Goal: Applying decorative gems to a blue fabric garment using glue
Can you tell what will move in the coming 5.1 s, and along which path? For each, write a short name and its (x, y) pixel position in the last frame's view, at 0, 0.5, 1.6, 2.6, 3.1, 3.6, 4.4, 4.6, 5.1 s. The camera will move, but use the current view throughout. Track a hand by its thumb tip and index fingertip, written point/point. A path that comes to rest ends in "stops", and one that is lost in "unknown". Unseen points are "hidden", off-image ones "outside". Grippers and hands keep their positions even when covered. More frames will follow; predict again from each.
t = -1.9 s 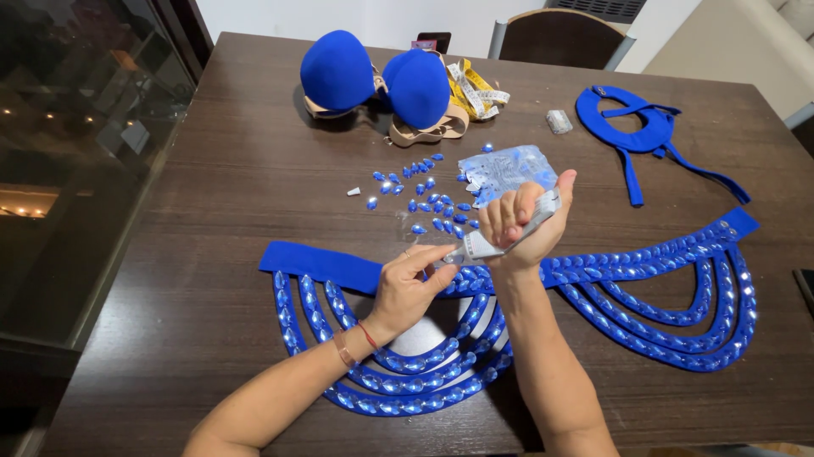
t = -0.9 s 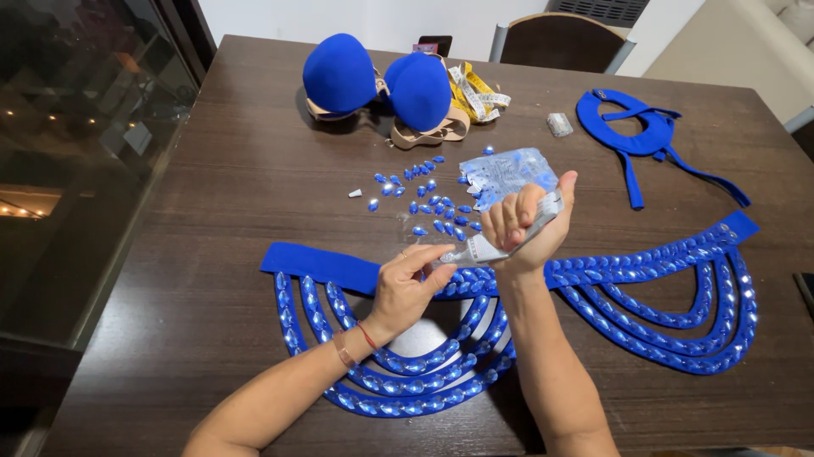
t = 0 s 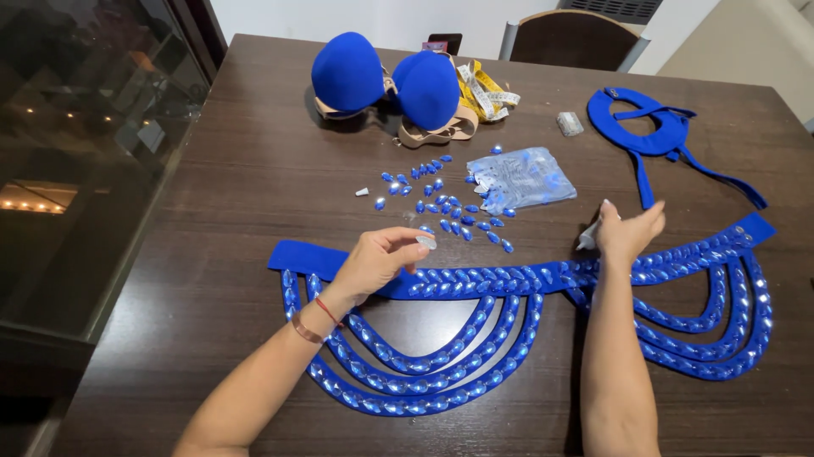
blue teardrop gem: (426, 241) (439, 285) (411, 249) (417, 272) stops
blue teardrop gem: hidden hidden hidden hidden hidden hidden (461, 218) (469, 206) (455, 239)
left hand: (428, 247)/(431, 235) (444, 290)/(446, 292) (408, 258)/(410, 248) (405, 279)/(409, 269) (406, 277)/(410, 269) (398, 267)/(401, 263) (359, 238)/(358, 226) (382, 227)/(380, 220) (453, 248)/(456, 235)
right hand: (598, 206)/(653, 196) (443, 302)/(426, 269) (455, 274)/(464, 216) (446, 327)/(445, 278) (413, 329)/(413, 278) (413, 324)/(414, 275) (467, 224)/(461, 215) (469, 215)/(464, 206) (461, 237)/(463, 227)

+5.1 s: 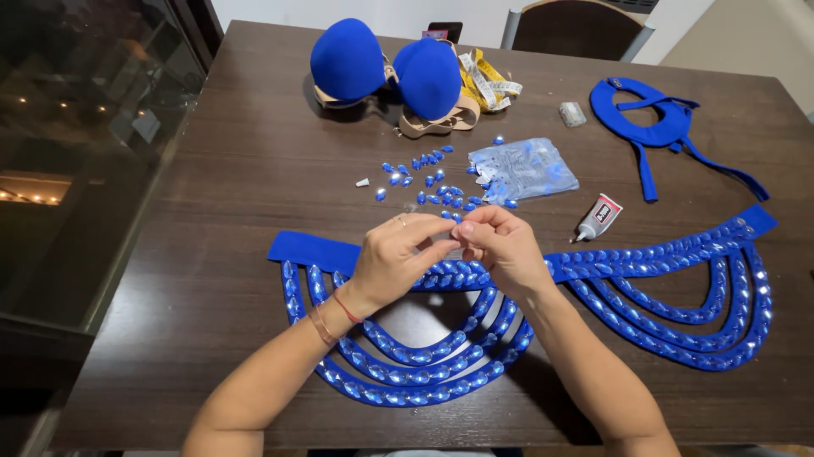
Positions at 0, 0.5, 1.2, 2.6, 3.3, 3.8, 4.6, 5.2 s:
glue tube: (599, 217) (599, 217) (632, 152) (530, 218) (537, 217) (538, 218) (574, 201) (578, 208)
blue teardrop gem: (457, 230) (434, 215) (436, 204) (455, 233) (457, 233) (456, 233) (413, 248) (402, 277)
left hand: (455, 238)/(458, 225) (441, 222)/(436, 207) (440, 212)/(434, 195) (460, 242)/(454, 222) (463, 243)/(456, 223) (463, 242)/(455, 223) (413, 255)/(414, 240) (401, 283)/(390, 280)
right hand: (462, 227)/(465, 217) (567, 183)/(616, 165) (594, 179)/(608, 136) (609, 188)/(532, 214) (617, 190)/(539, 214) (622, 190)/(542, 214) (554, 185)/(566, 185) (525, 210)/(537, 175)

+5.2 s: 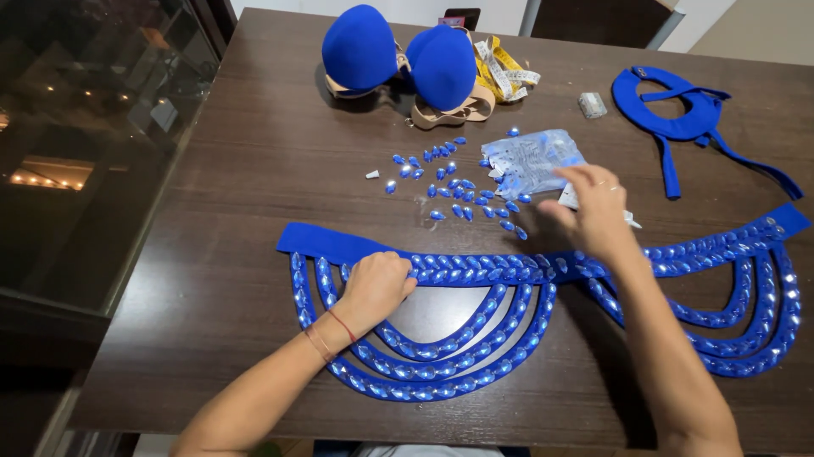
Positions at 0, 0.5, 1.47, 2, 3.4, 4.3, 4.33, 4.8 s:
glue tube: (595, 207) (595, 207) (595, 207) (595, 207) (595, 207) (583, 199) (582, 197) (582, 155)
blue teardrop gem: hidden hidden hidden (476, 194) (449, 289) (422, 256) (423, 255) (456, 232)
left hand: (411, 280)/(400, 276) (409, 282)/(402, 276) (389, 260)/(383, 262) (386, 246)/(371, 244) (452, 300)/(451, 284) (422, 263)/(415, 251) (422, 263)/(416, 250) (454, 241)/(449, 226)
right hand: (541, 208)/(554, 172) (428, 299)/(421, 275) (421, 300)/(414, 266) (479, 197)/(477, 187) (450, 285)/(454, 290) (595, 206)/(597, 196) (596, 204)/(594, 196) (592, 153)/(593, 150)

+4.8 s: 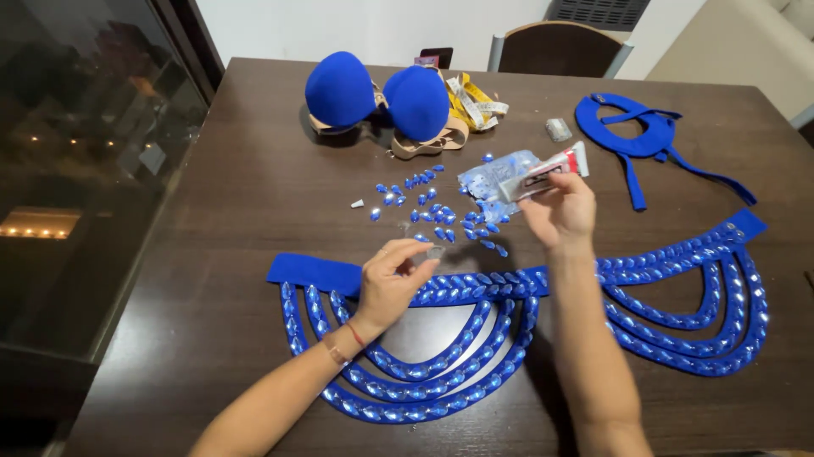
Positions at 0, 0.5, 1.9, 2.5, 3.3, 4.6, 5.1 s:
glue tube: (543, 175) (503, 225) (499, 227) (499, 228) (579, 216) (582, 227) (582, 227)
left hand: (434, 261)/(428, 247) (441, 260)/(437, 245) (440, 260)/(434, 245) (439, 258)/(433, 244) (434, 258)/(429, 250) (419, 255)/(429, 249) (414, 254)/(423, 248)
right hand: (554, 173)/(555, 171) (562, 180)/(524, 210) (556, 181)/(512, 215) (560, 183)/(515, 216) (586, 199)/(605, 196) (434, 245)/(430, 248) (435, 245)/(430, 251)

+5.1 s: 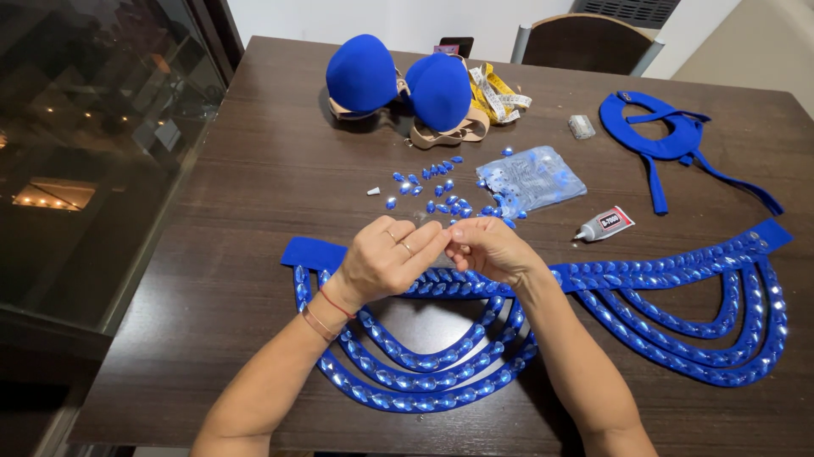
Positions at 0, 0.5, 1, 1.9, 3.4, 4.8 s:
blue teardrop gem: (449, 232) (419, 255) (406, 276) stops
left hand: (438, 240)/(446, 235) (418, 255)/(416, 246) (401, 277)/(402, 268) (392, 276)/(406, 256) (383, 220)/(380, 209) (397, 277)/(398, 263)
right hand: (453, 234)/(446, 240) (474, 236)/(460, 237) (488, 291)/(482, 268) (401, 320)/(408, 276) (500, 231)/(500, 226) (431, 281)/(421, 273)

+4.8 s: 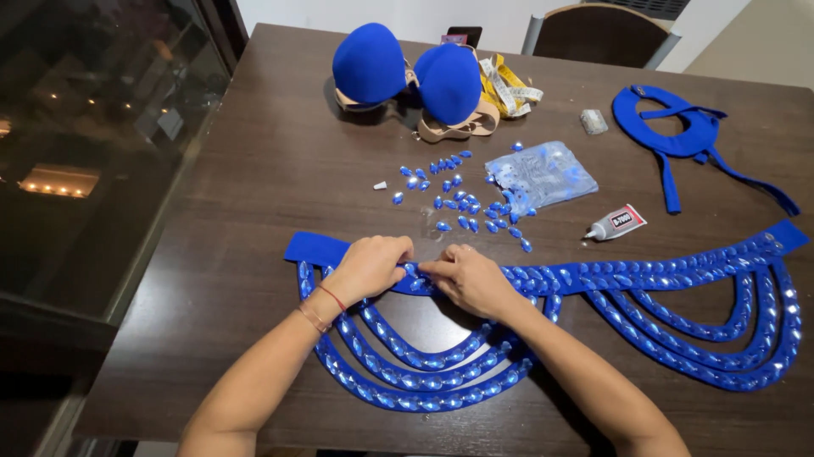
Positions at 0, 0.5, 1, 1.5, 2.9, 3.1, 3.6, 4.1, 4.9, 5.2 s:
glue tube: (617, 223) (617, 223) (617, 223) (617, 223) (617, 223) (617, 223) (617, 223) (629, 196) (542, 218) (530, 223)
blue teardrop gem: hidden hidden hidden hidden (471, 335) (474, 334) (407, 269) (372, 243) (463, 246) (462, 247)
clear plastic bag of gems: (541, 175) (541, 175) (541, 175) (542, 165) (558, 175) stops
left hand: (402, 273)/(403, 259) (404, 273)/(406, 258) (404, 274)/(406, 257) (394, 279)/(400, 263) (472, 341)/(473, 338) (476, 343)/(478, 338) (417, 277)/(412, 260) (378, 251)/(372, 236) (463, 253)/(460, 237) (465, 255)/(460, 239)
right hand: (437, 277)/(426, 269) (430, 281)/(424, 274) (421, 269)/(423, 262) (513, 211)/(512, 205) (485, 342)/(477, 336) (485, 343)/(486, 338) (605, 193)/(653, 199) (613, 197)/(620, 188) (601, 179)/(557, 204) (596, 180)/(547, 210)

